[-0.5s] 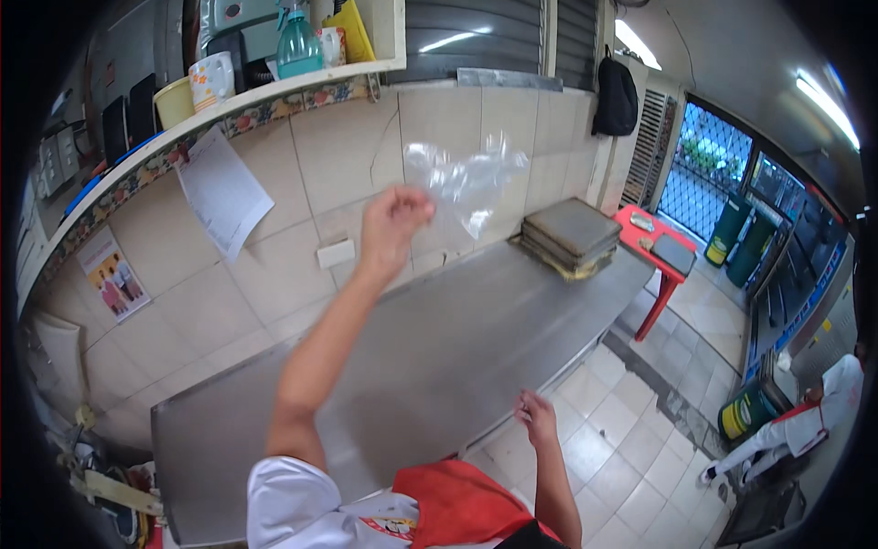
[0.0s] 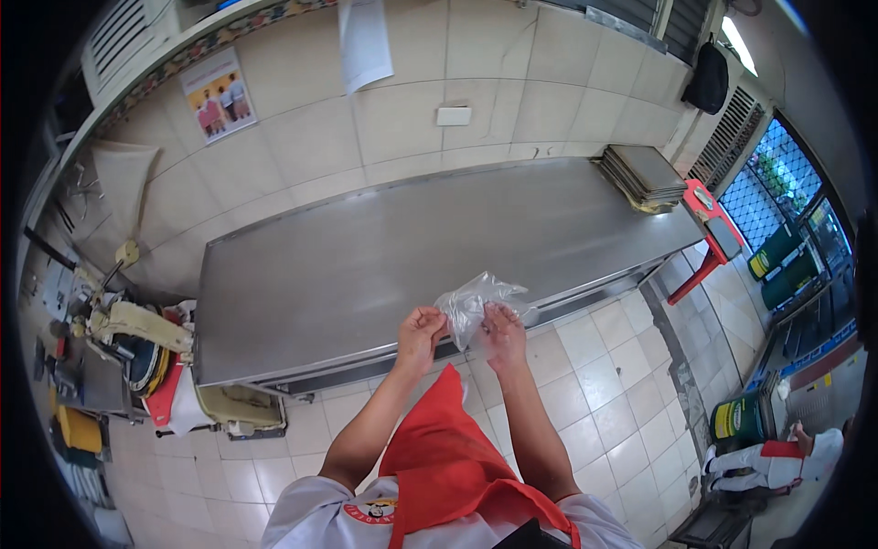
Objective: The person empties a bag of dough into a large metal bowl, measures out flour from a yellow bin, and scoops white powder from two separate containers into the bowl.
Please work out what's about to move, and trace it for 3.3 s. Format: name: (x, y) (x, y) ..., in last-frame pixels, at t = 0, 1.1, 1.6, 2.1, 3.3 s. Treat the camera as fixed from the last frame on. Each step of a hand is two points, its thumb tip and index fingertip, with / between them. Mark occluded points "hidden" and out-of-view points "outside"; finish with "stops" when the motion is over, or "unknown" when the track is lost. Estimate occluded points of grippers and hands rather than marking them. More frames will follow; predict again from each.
clear plastic bag: (476, 305) outside outside (133, 522) hidden
left hand: (441, 316)/(437, 310) (245, 518)/(246, 521) (197, 542)/(196, 543) (131, 517)/(132, 520) unknown
right hand: (491, 305)/(489, 302) outside outside (130, 521)/(135, 521) (83, 474)/(84, 475)

